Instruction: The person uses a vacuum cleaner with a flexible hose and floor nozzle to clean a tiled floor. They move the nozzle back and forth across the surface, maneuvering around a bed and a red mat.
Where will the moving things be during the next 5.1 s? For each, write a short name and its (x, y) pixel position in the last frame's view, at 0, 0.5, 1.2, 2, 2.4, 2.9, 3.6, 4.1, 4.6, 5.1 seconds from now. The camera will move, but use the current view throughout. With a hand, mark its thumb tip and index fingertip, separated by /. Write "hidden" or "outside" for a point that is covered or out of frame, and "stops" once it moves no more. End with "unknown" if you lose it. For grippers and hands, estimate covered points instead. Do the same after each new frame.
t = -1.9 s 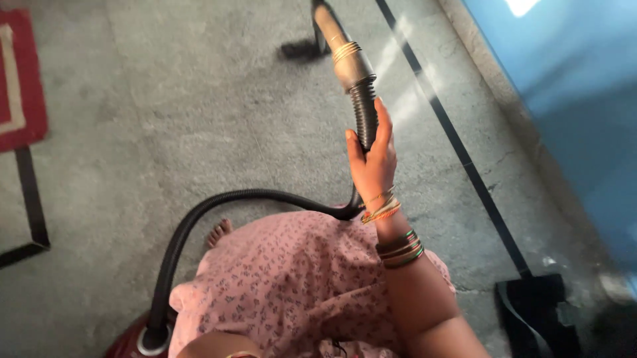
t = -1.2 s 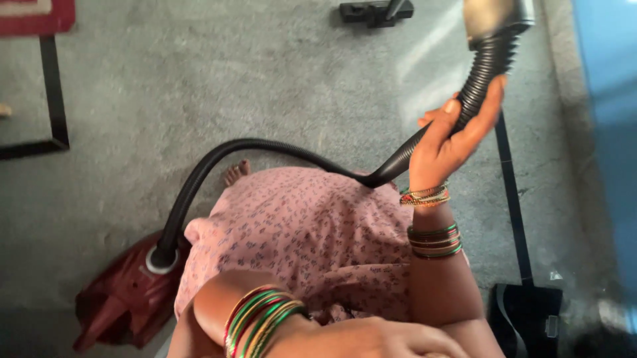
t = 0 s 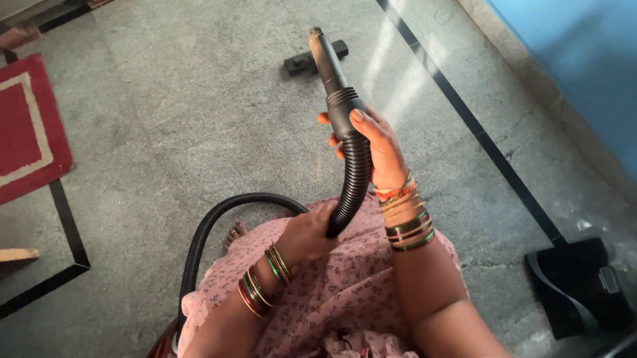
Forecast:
black vacuum cleaner hose with wand and floor nozzle: (348, 117) (370, 108) (382, 110) (395, 137) (397, 135) (399, 140) (487, 142) (541, 170) outside outside
left hand: (337, 237)/(335, 194) (317, 214)/(314, 178) (288, 171)/(281, 146) (311, 189)/(310, 160) (307, 188)/(308, 158) (315, 188)/(313, 158) (339, 211)/(327, 190) (360, 186)/(346, 160) (413, 187)/(411, 160) (450, 208)/(449, 183)
right hand: (356, 110)/(342, 92) (366, 113)/(384, 86) (363, 109)/(387, 92) (442, 112)/(434, 104) (444, 108)/(441, 96) (455, 120)/(451, 113) (553, 130)/(529, 126) (608, 167)/(583, 160) outside outside

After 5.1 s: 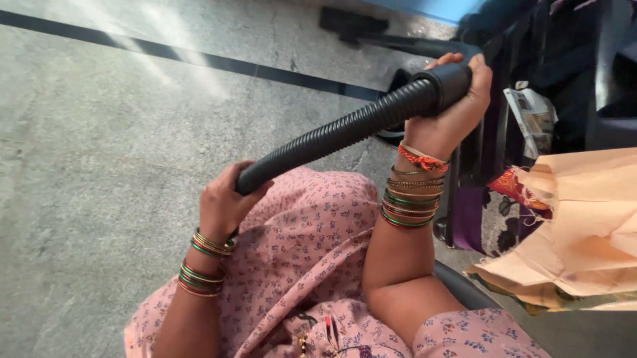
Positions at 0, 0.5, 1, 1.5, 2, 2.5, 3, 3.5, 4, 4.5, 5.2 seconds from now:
black vacuum cleaner hose with wand and floor nozzle: (444, 87) (301, 90) (174, 93) (120, 107) (177, 98) (150, 106) (136, 102) (155, 53) (123, 80) (86, 132) (187, 55)
left hand: (268, 185)/(251, 166) (130, 219)/(99, 209) (103, 295)/(63, 290) (98, 302)/(65, 306) (119, 266)/(87, 263) (53, 298)/(18, 301) (75, 273)/(47, 270) (217, 200)/(205, 201) (250, 201)/(249, 201) (232, 195)/(229, 187) (245, 191)/(237, 188)
right hand: (485, 58)/(470, 57) (321, 43)/(318, 50) (187, 30)/(189, 34) (119, 44)/(121, 52) (187, 57)/(196, 60) (136, 69)/(133, 66) (128, 61)/(129, 76) (108, 100)/(143, 46) (115, 121)/(102, 74) (88, 194)/(29, 141) (185, 101)/(147, 49)

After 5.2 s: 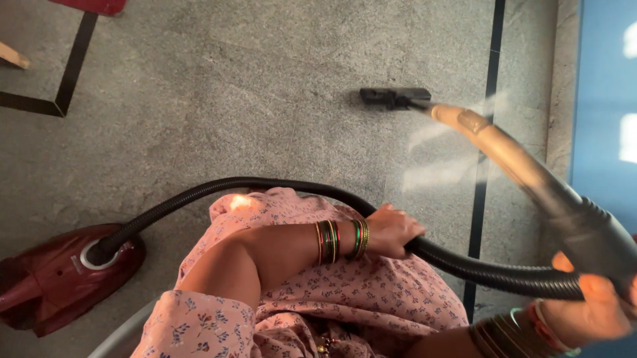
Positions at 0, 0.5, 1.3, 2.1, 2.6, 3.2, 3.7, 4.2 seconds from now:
black vacuum cleaner hose with wand and floor nozzle: (595, 239) (529, 163) (558, 209) (463, 174) (540, 187) (470, 211) (431, 156) (444, 136)
left hand: (412, 255)/(411, 246) (395, 255)/(397, 247) (387, 261)/(396, 258) (383, 250)/(382, 253) (410, 160)/(424, 114) (400, 147)/(413, 130) (379, 108)/(389, 92) (372, 94)/(384, 76)
right hand: (583, 259)/(624, 228) (526, 184)/(554, 166) (533, 224)/(564, 196) (456, 196)/(471, 148) (563, 201)/(542, 195) (469, 227)/(471, 186) (437, 199)/(452, 191) (452, 179)/(469, 171)

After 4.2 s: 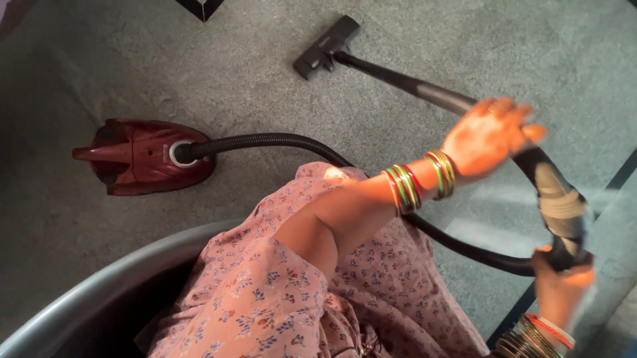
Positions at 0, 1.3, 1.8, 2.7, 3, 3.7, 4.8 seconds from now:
black vacuum cleaner hose with wand and floor nozzle: (562, 212) (396, 123) (386, 100) (514, 136) (552, 162) (509, 150) (375, 80)
left hand: (516, 138)/(540, 126) (425, 103)/(403, 87) (415, 96)/(389, 84) (524, 158)/(519, 131) (560, 186)/(562, 160) (533, 166)/(525, 128) (403, 82)/(381, 66)
right hand: (535, 254)/(557, 256) (374, 203)/(381, 188) (368, 176)/(383, 171) (431, 210)/(452, 208) (453, 213)/(468, 216) (427, 205)/(458, 200) (366, 146)/(386, 132)

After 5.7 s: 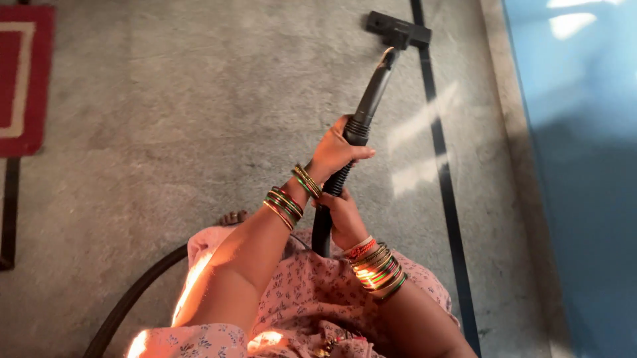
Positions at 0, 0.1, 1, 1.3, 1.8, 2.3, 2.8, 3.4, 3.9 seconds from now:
black vacuum cleaner hose with wand and floor nozzle: (354, 134) (371, 137) (432, 155) (457, 140) (482, 101) (469, 109) (502, 138) (483, 99) (484, 131)
left hand: (370, 154)/(358, 130) (390, 154)/(381, 129) (449, 168)/(432, 123) (445, 157)/(429, 112) (411, 185)/(400, 154) (409, 182)/(394, 162) (394, 195)/(396, 169) (405, 191)/(389, 180) (380, 190)/(385, 174)
right hand: (318, 199)/(320, 192) (331, 196)/(334, 188) (423, 164)/(406, 142) (429, 162)/(407, 140) (461, 104)/(447, 92) (450, 106)/(453, 110) (531, 174)/(465, 130) (493, 120)/(455, 104) (521, 144)/(469, 106)

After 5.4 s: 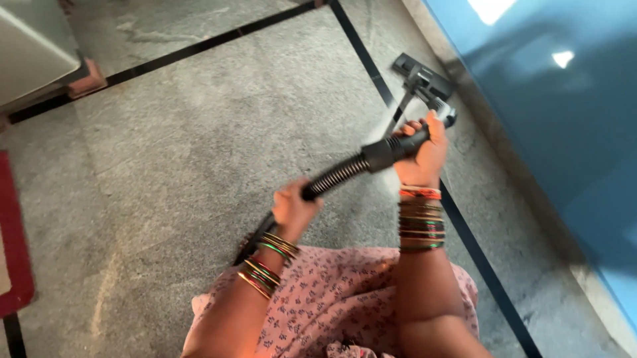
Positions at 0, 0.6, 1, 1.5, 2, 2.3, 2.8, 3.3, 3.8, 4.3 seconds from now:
black vacuum cleaner hose with wand and floor nozzle: (384, 153) (368, 193) (299, 99) (304, 60) (338, 32) (291, 59) outside outside (385, 6) outside
left hand: (321, 201)/(308, 181) (364, 269)/(356, 245) (330, 176)/(322, 170) (354, 186)/(325, 157) (341, 212)/(323, 197) (332, 189)/(310, 178) (347, 177)/(310, 135) (354, 187)/(333, 159) (336, 178)/(319, 162) (317, 169)/(302, 171)
right hand: (432, 114)/(423, 123) (361, 118)/(336, 133) (294, 148)/(318, 102) (321, 137)/(339, 96) (324, 119)/(354, 84) (296, 152)/(304, 110) (321, 143)/(344, 91) (324, 152)/(373, 99) (316, 132)/(366, 94) (277, 131)/(295, 79)

